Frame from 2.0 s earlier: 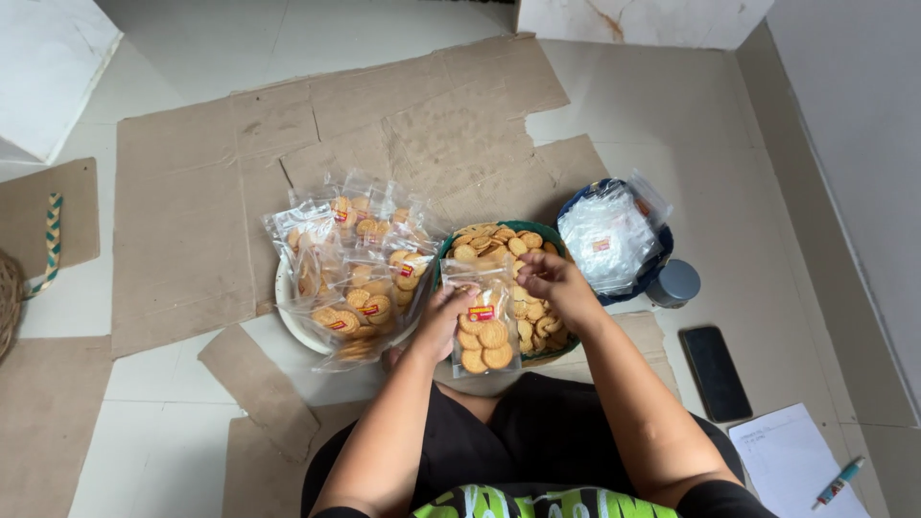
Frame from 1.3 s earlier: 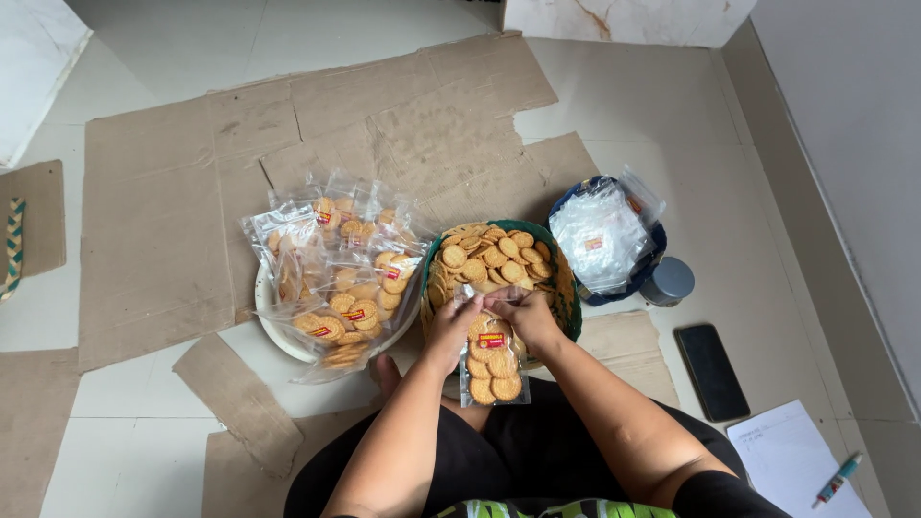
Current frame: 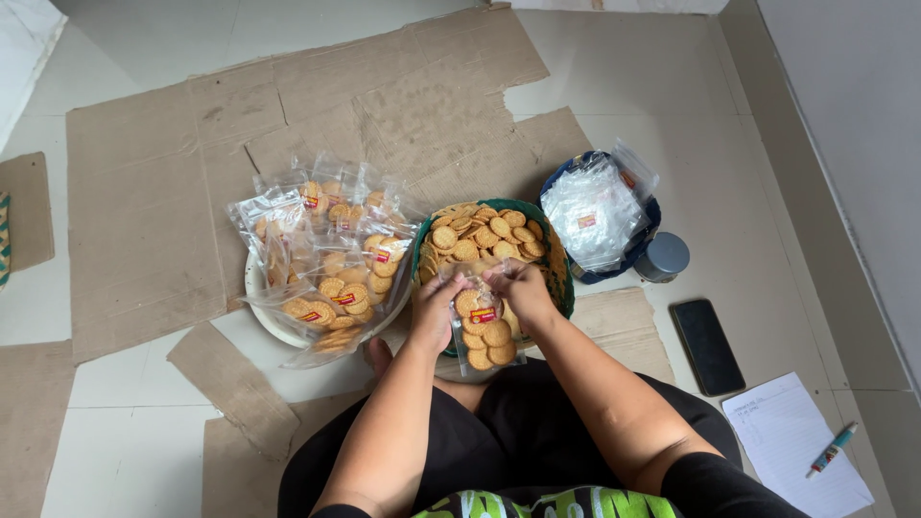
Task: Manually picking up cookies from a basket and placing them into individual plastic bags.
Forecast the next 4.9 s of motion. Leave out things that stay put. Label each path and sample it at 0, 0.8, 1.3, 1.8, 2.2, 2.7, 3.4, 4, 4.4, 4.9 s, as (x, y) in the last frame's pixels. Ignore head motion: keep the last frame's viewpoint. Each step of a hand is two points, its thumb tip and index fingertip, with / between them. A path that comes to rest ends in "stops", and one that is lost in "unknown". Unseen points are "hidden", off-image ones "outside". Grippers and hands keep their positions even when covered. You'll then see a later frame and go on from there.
clear plastic bag full of cookies: (485, 324) (489, 324) (487, 329) (505, 323) (434, 200) (333, 193) stops
clear zip bag with red label: (590, 220) (590, 220) (590, 220) (590, 220) (590, 220) (590, 220) (590, 220) (597, 213) (603, 194) (440, 280)
left hand: (463, 272)/(465, 277) (468, 277)/(467, 279) (477, 287)/(474, 286) (469, 283)/(469, 284) (505, 300)/(506, 298) (500, 326)/(507, 315) (496, 319)/(498, 308) (492, 308)/(507, 298) (477, 288)/(481, 283) (374, 266)/(414, 236)
right hand: (484, 273)/(487, 276) (481, 278)/(486, 278) (475, 289)/(478, 284) (525, 275)/(527, 274) (498, 190)/(504, 187) (405, 225)/(418, 226) (630, 241)/(640, 231) (626, 242)/(632, 231) (638, 207)/(644, 206) (513, 276)/(498, 249)

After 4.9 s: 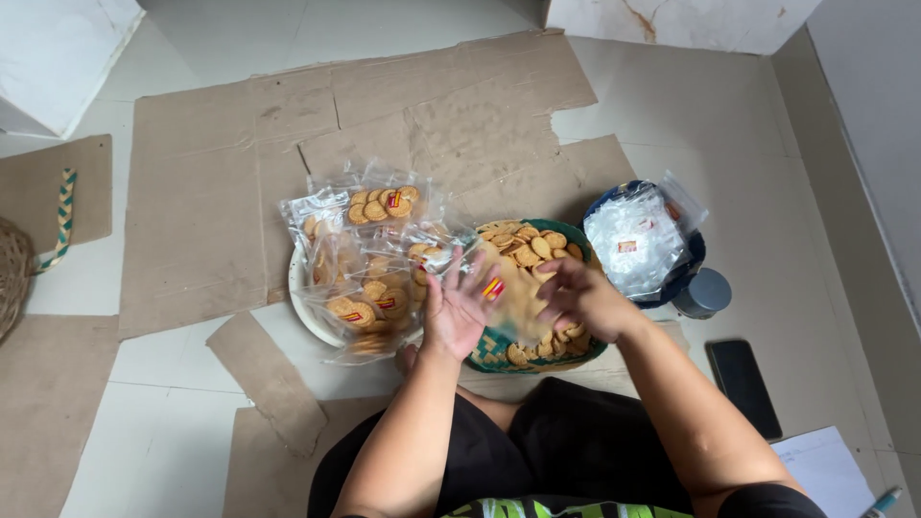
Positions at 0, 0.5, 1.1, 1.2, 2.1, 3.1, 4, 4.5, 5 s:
clear zip bag with red label: (495, 291) (485, 343) (512, 349) (521, 341) (470, 291) (494, 327) (513, 335) (473, 300) (478, 304)
round golden cookie: hidden hidden hidden hidden hidden (564, 267) (520, 323) (464, 297) (470, 327)
left hand: (422, 274)/(459, 249) (449, 290)/(493, 264) (515, 337)/(532, 311) (511, 343)/(531, 316) (419, 260)/(469, 265) (467, 281)/(507, 307) (493, 297)/(528, 317) (432, 272)/(484, 276) (436, 272)/(488, 280)
right hand: (555, 295)/(541, 268) (521, 323)/(521, 284) (537, 341)/(543, 332) (545, 334)/(557, 327) (554, 313)/(565, 311) (573, 262)/(569, 259) (537, 293)/(540, 288) (548, 307)/(552, 305) (542, 299)/(544, 293)

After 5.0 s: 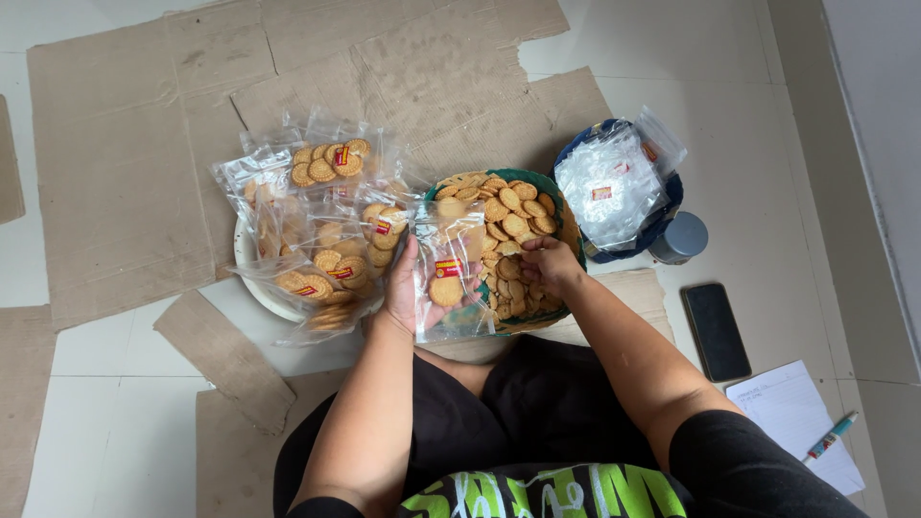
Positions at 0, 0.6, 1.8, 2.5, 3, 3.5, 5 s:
clear zip bag with red label: (449, 269) (470, 291) (480, 307) (492, 236) (493, 232) (486, 231) (479, 242)
round golden cookie: (446, 291) (457, 313) (463, 336) (456, 246) (452, 234) (443, 230) (440, 235)
round golden cookie: hidden (544, 208) (505, 285) (488, 242) (487, 241) (477, 235) (461, 254)
left hand: (404, 235)/(462, 238) (447, 249)/(488, 265) (462, 258)/(502, 285) (460, 258)/(455, 252) (452, 250)/(453, 252) (448, 247)/(446, 249) (437, 243)/(434, 240)
right hand: (523, 254)/(525, 247) (550, 217)/(553, 202) (515, 275)/(509, 264) (535, 255)/(526, 229) (525, 268)/(510, 231) (514, 267)/(501, 228) (490, 277)/(484, 246)

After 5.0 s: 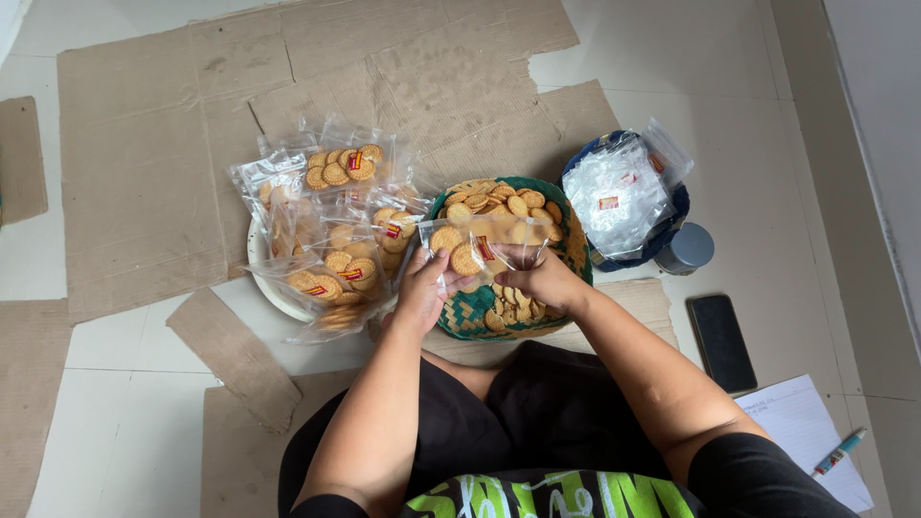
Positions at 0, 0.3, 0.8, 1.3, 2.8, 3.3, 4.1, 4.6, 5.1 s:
clear zip bag with red label: (485, 248) (498, 270) (494, 293) (498, 289) (445, 206) (464, 220) (467, 232) (467, 234) (474, 242)
round golden cookie: (446, 240) (459, 280) hidden hidden (404, 236) (418, 240) (419, 241) (419, 241) (427, 245)
round golden cookie: (466, 259) (486, 289) (486, 318) (486, 325) (423, 251) (434, 260) (429, 264) (429, 263) (435, 269)
round golden cookie: hidden hidden hidden hidden hidden hidden (553, 196) (554, 200) (536, 222)
left hand: (443, 248)/(440, 245) (453, 254)/(463, 253) (489, 314)/(490, 302) (488, 318)/(490, 306) (411, 234)/(406, 215) (427, 246)/(421, 228) (424, 247)/(423, 227) (426, 247)/(424, 226) (433, 253)/(432, 229)
right hand: (495, 283)/(490, 252) (518, 287)/(512, 271) (502, 299)/(521, 293) (512, 279)/(524, 273) (513, 273)/(515, 258) (505, 269)/(505, 249) (562, 198)/(576, 183) (563, 199)/(571, 188) (542, 216)/(551, 207)

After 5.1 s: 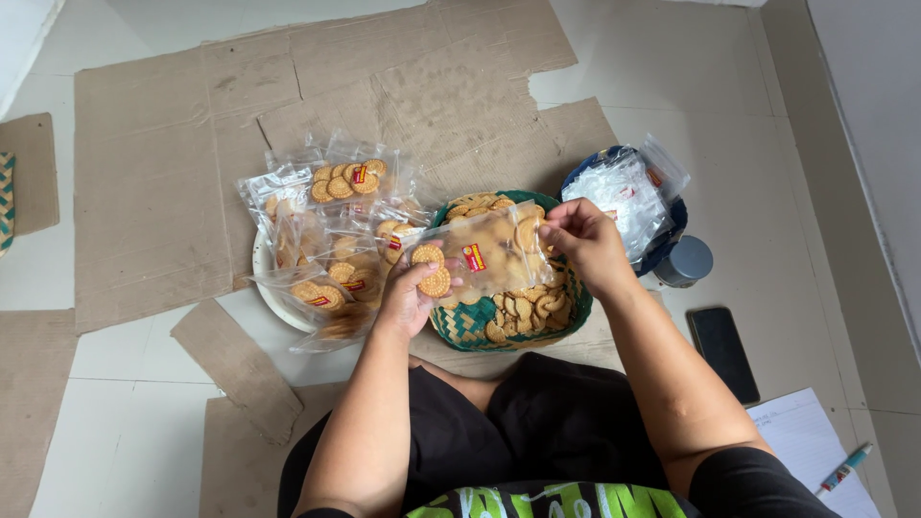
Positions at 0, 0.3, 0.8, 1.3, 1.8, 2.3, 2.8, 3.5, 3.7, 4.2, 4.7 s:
clear zip bag with red label: (473, 255) (472, 253) (492, 260) (494, 263) (497, 268) (498, 268) (456, 233) stops
round golden cookie: (427, 258) (426, 257) (448, 265) (448, 267) (450, 271) (449, 270) (407, 250) stops
round golden cookie: (435, 281) (435, 280) (457, 288) (458, 290) (460, 294) (461, 294) (425, 273) stops
round golden cookie: (534, 235) (508, 251) (489, 265) (483, 268) (479, 266) (475, 264) (429, 236) (426, 236) (429, 236) stops
left hand: (433, 265)/(433, 242) (435, 264)/(433, 241) (459, 269)/(451, 254) (466, 272)/(457, 255) (478, 286)/(462, 258) (477, 278)/(462, 263) (428, 246)/(422, 243) (426, 247)/(418, 248) stops
right hand: (540, 229)/(549, 220) (525, 252)/(522, 233) (530, 273)/(517, 262) (523, 284)/(511, 260) (531, 289)/(505, 259) (536, 291)/(508, 265) (541, 230)/(536, 229) (519, 296)/(529, 289) (513, 305)/(526, 292) (501, 325)/(508, 311) (512, 311)/(509, 307)

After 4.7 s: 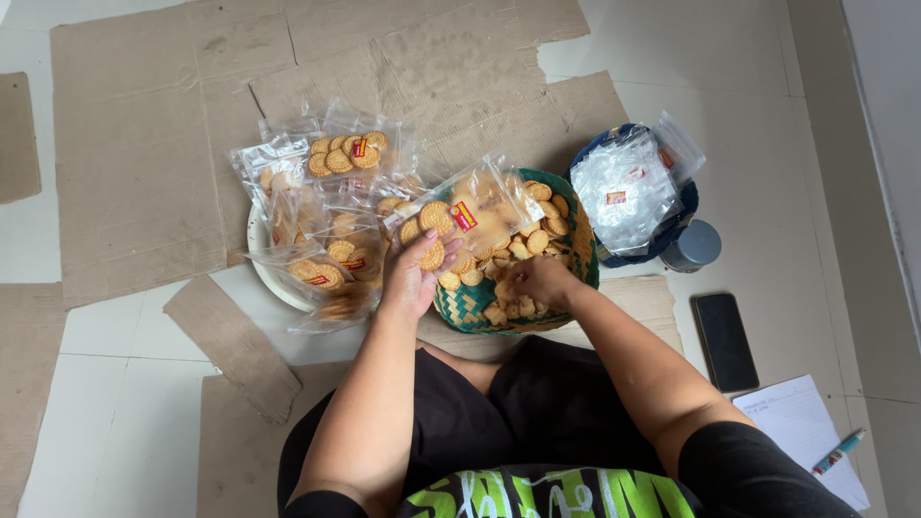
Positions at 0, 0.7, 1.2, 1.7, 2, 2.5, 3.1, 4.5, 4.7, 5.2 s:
clear zip bag with red label: (463, 216) (470, 222) (477, 231) (488, 238) (488, 238) (490, 240) (490, 245) (462, 203) (469, 213) (472, 230)
round golden cookie: (412, 230) (416, 230) (424, 233) (434, 236) (434, 237) (437, 239) (439, 242) hidden (415, 227) (417, 233)
round golden cookie: (430, 255) (432, 256) (438, 260) (448, 265) (450, 265) (450, 267) (449, 272) (427, 245) (436, 252) (431, 261)
round golden cookie: (436, 217) (442, 221) (451, 225) (462, 231) (464, 232) (465, 232) (467, 236) (432, 206) (442, 212) (443, 224)
round golden cookie: (507, 288) (555, 192) (540, 212) (499, 250) (500, 252) (485, 256) (477, 261) (448, 224) (456, 234) (453, 246)
left hand: (435, 229)/(419, 228) (440, 234)/(425, 228) (447, 239)/(431, 231) (457, 243)/(443, 231) (458, 245)/(446, 229) (461, 246)/(453, 225) (464, 243)/(454, 228) (412, 210)/(417, 201) (434, 224)/(425, 211) (442, 238)/(432, 221)
right hand: (513, 293)/(510, 288) (565, 198)/(577, 179) (551, 210)/(559, 192) (518, 246)/(511, 233) (517, 258)/(511, 234) (518, 261)/(507, 243) (524, 272)/(503, 252) (465, 299)/(460, 288) (524, 243)/(521, 238) (571, 203)/(585, 187)

